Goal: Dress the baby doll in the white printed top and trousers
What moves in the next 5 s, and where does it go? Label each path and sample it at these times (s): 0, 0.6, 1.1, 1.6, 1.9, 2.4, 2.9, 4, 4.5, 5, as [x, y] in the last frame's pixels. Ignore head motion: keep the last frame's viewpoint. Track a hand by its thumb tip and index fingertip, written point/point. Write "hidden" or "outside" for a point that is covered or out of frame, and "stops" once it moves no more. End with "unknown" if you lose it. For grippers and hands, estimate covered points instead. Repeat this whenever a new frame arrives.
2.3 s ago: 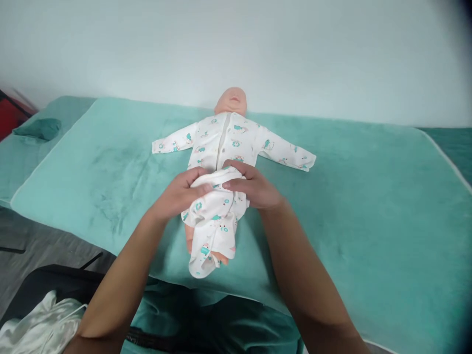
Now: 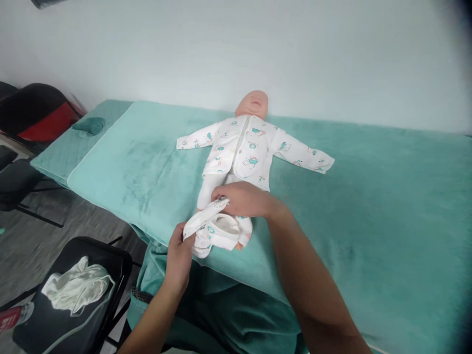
white printed baby trousers: [218, 229] [218, 219] [219, 204] [222, 202] [223, 202] [223, 202] [223, 202] [222, 203] [224, 203] [224, 200]
white printed baby top: [240, 149] [240, 149] [240, 149] [240, 149] [240, 149] [245, 140] [251, 149] [223, 138] stops
left hand: [197, 230]/[197, 224] [194, 208]/[195, 202] [202, 176]/[205, 171] [205, 182]/[203, 174] [194, 168]/[199, 166] [219, 172]/[220, 167] [181, 157]/[180, 156] [203, 175]/[201, 175] [202, 176]/[202, 175] [205, 166]/[203, 167]
right hand: [217, 207]/[216, 207] [217, 206]/[220, 205] [219, 193]/[213, 187] [229, 176]/[232, 175] [250, 165]/[256, 165] [244, 169]/[243, 173] [309, 174]/[313, 178] [247, 198]/[253, 199] [250, 201]/[255, 200] [259, 182]/[253, 171]

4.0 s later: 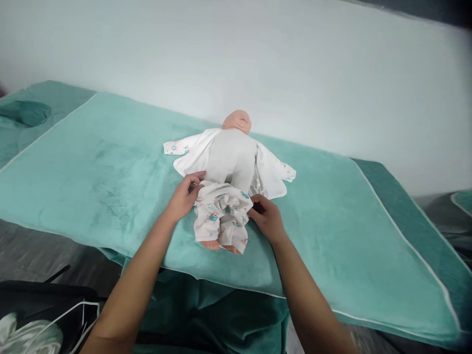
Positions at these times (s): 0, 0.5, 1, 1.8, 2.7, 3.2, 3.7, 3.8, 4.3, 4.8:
white printed baby trousers: [222, 213] [222, 213] [224, 210] [230, 201] stops
left hand: [202, 185]/[200, 186] [200, 186]/[199, 185] [205, 176]/[202, 177] [223, 161]/[212, 162] [209, 164]/[208, 161] [211, 166]/[210, 163] unknown
right hand: [245, 207]/[248, 207] [246, 209]/[250, 207] [256, 192]/[250, 181] [257, 161]/[253, 161] [254, 171]/[255, 170] [253, 178]/[255, 173] [254, 178]/[254, 172] [253, 178]/[252, 171] [250, 169]/[259, 169] [253, 165]/[255, 164]

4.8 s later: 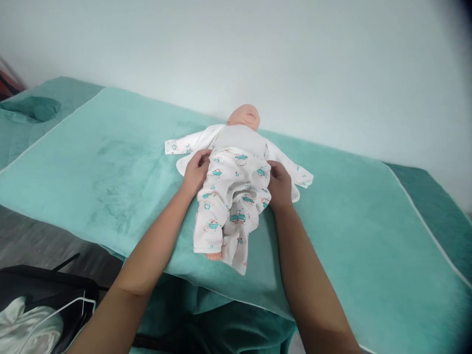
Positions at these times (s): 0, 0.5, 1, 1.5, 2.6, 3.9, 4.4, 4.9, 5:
left hand: [212, 161]/[214, 154] [213, 152]/[216, 152] [228, 143]/[218, 144] [215, 144]/[215, 150] [223, 167]/[219, 160] [222, 151]/[222, 150] [221, 153]/[222, 149] unknown
right hand: [260, 168]/[263, 167] [260, 164]/[264, 163] [251, 140]/[257, 145] [258, 147]/[261, 149] [255, 169]/[260, 167] [258, 160]/[255, 157] [257, 162]/[255, 158] [257, 162]/[257, 167] [257, 162]/[257, 165]

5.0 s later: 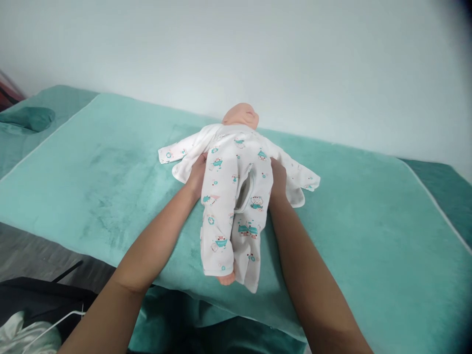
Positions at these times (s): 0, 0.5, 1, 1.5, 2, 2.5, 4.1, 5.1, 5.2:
left hand: [219, 159]/[219, 153] [211, 144]/[218, 141] [219, 138]/[215, 141] [211, 144]/[219, 136] [205, 161]/[209, 154] [207, 156]/[210, 150] [224, 161]/[224, 156] unknown
right hand: [257, 165]/[257, 169] [261, 146]/[258, 145] [247, 138]/[253, 141] [260, 144]/[257, 141] [264, 163]/[257, 157] [265, 161]/[256, 156] [252, 165]/[254, 163] [257, 167]/[257, 159] [261, 169]/[263, 161]

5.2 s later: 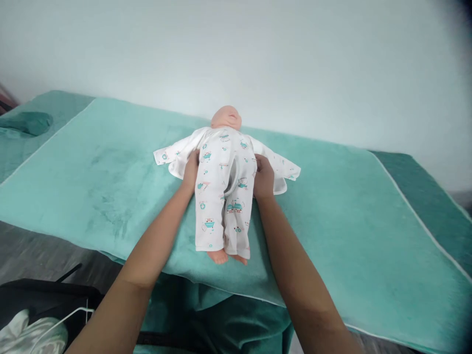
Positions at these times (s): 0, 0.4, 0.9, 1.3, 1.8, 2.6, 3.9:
left hand: [208, 159]/[205, 152] [196, 204]/[200, 196] [219, 261]/[220, 247] [211, 258]/[207, 241] [211, 259]/[207, 245] [209, 263]/[206, 255] [228, 265]/[232, 264]
right hand: [248, 163]/[249, 156] [242, 238]/[240, 226] [232, 255]/[222, 248] [223, 249]/[219, 247] [230, 257]/[225, 262] [243, 260]/[238, 253] [249, 269]/[246, 269]

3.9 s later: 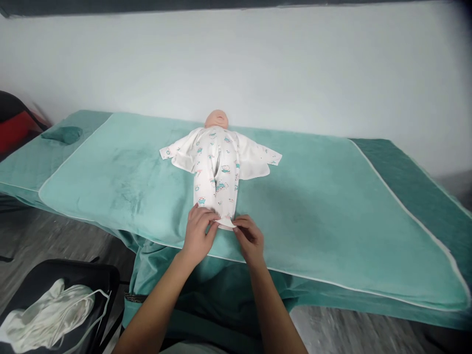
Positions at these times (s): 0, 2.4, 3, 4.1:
white printed baby trousers: [216, 176] [208, 172] [206, 176] [206, 176]
white printed baby top: [219, 149] [219, 149] [219, 149] [210, 153]
left hand: [217, 222]/[220, 221] [199, 177]/[196, 173] [187, 183]/[192, 185] [172, 159]/[172, 160]
right hand: [234, 227]/[231, 226] [222, 184]/[220, 178] [239, 187]/[233, 182] [214, 146]/[211, 146]

